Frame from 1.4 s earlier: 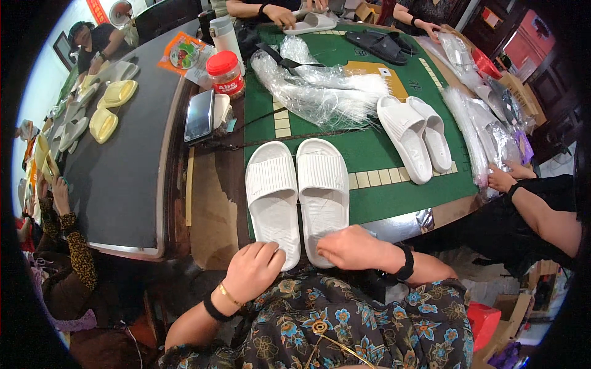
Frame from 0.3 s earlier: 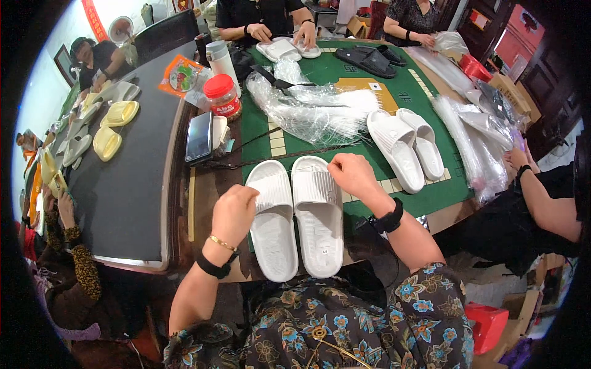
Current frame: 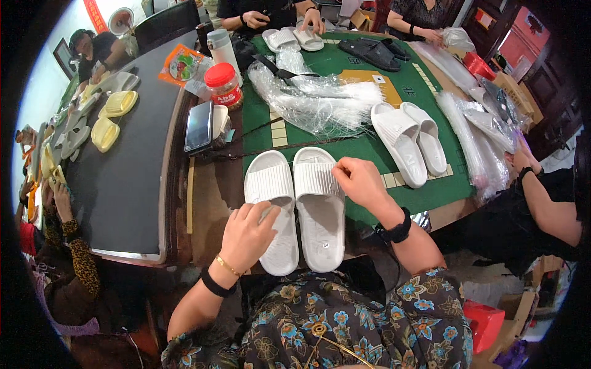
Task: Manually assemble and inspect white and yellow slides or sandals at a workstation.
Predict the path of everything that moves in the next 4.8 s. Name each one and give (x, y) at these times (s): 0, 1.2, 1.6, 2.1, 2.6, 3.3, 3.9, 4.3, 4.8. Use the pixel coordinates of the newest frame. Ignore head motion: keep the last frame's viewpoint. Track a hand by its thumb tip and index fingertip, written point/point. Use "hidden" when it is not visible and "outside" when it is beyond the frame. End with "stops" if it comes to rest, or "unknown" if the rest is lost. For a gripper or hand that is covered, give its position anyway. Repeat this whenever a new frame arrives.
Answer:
thin clear plastic tie: (325, 168) (297, 205) (299, 205) (325, 163) (320, 163) (284, 164) stops
left hand: (272, 231)/(278, 210) (292, 220)/(288, 221) (298, 219)/(290, 221) (291, 214)/(282, 212) (244, 169)/(241, 168) (278, 168)/(276, 165) stops
right hand: (336, 169)/(338, 171) (311, 220)/(305, 202) (347, 163)/(346, 162) (333, 158)/(340, 161) (328, 160)/(334, 161) (288, 164)/(291, 162) stops

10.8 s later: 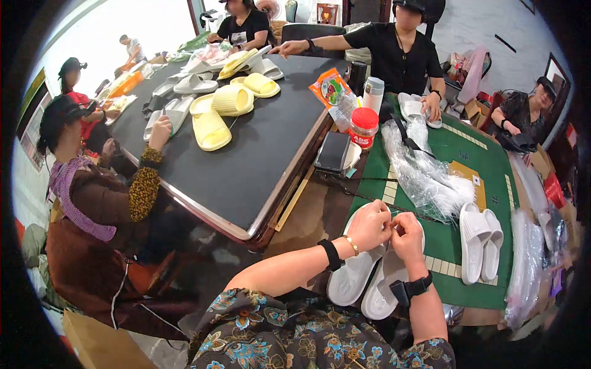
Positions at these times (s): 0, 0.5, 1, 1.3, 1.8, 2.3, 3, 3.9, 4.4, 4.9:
white slide sandal: (356, 258) (356, 258) (353, 249) (364, 246) (488, 212) (489, 201) stops
white slide sandal: (392, 272) (392, 272) (388, 264) (403, 260) (510, 239) (508, 245) stops
yellow slide sandal: (227, 101) (227, 101) (227, 101) (227, 101) (283, 214) (377, 267) (365, 250) stops
yellow slide sandal: (211, 128) (211, 128) (212, 113) (207, 118) (298, 104) (424, 240) (400, 263) (393, 264) stops
left hand: (388, 225)/(384, 224) (225, 125)/(228, 127) (204, 112)/(211, 115) (189, 114)/(196, 115) (201, 154)/(213, 152) (397, 217)/(400, 199) (352, 242)/(360, 222) (331, 261)/(335, 244) (340, 227)/(340, 209) (323, 153)/(312, 158)
right hand: (394, 228)/(394, 225) (390, 254)/(391, 258) (364, 255)/(374, 266) (392, 250)/(394, 258) (489, 217)/(490, 228) (451, 240)/(445, 248) (412, 269)/(420, 256) (429, 212)/(431, 213) (440, 214)/(444, 214) (433, 224)/(437, 222)

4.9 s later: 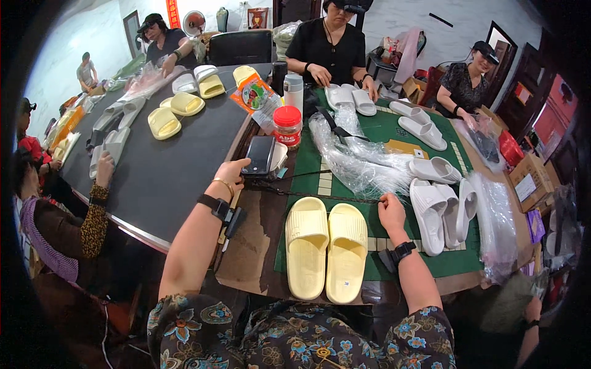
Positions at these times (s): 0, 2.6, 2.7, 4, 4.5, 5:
thin clear plastic tie: (374, 196) (373, 199) (373, 200) (370, 193) (382, 188) (407, 190)
left hand: (250, 158)/(243, 165) (252, 184)/(238, 177) (252, 186)/(238, 179) (295, 246)/(296, 232) (197, 277)/(229, 210) unknown
right hand: (380, 203)/(384, 201) (381, 205)/(385, 202) (381, 205)/(385, 202) (374, 197)/(374, 196) (386, 189)/(388, 189) (410, 190)/(411, 191)

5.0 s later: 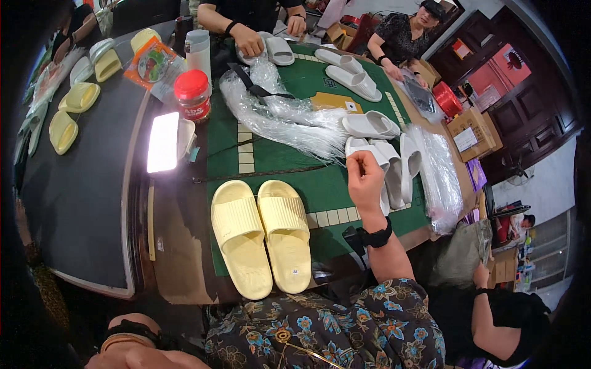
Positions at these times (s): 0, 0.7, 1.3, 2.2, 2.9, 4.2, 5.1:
thin clear plastic tie: (338, 161) (311, 173) (306, 188) (329, 200) (265, 268) (264, 295) (261, 249)
right hand: (342, 160)/(343, 161) (329, 176)/(330, 178) (328, 198)/(328, 198) (330, 219)/(331, 218) (292, 264)/(295, 261) (283, 294)/(281, 288) (284, 260)/(281, 252)

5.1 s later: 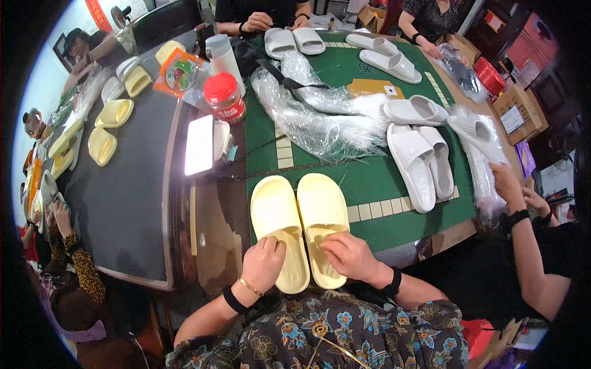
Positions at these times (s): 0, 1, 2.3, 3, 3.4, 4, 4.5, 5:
thin clear plastic tie: (304, 240) (323, 182) (292, 183) (294, 185) (297, 187) (297, 186) hidden hidden
left hand: (278, 251)/(279, 248) (260, 191)/(244, 200) (284, 182)/(286, 181) (288, 185)/(289, 184) (292, 188)/(292, 188) (293, 189)/(293, 187) (147, 140)/(146, 133) (98, 158)/(105, 155)
right hand: (328, 251)/(325, 243) (335, 177)/(336, 176) (298, 184)/(299, 182) (299, 185)/(300, 183) (302, 189)/(303, 187) (302, 188)/(302, 186) (332, 184)/(329, 177) (329, 227)/(331, 202)

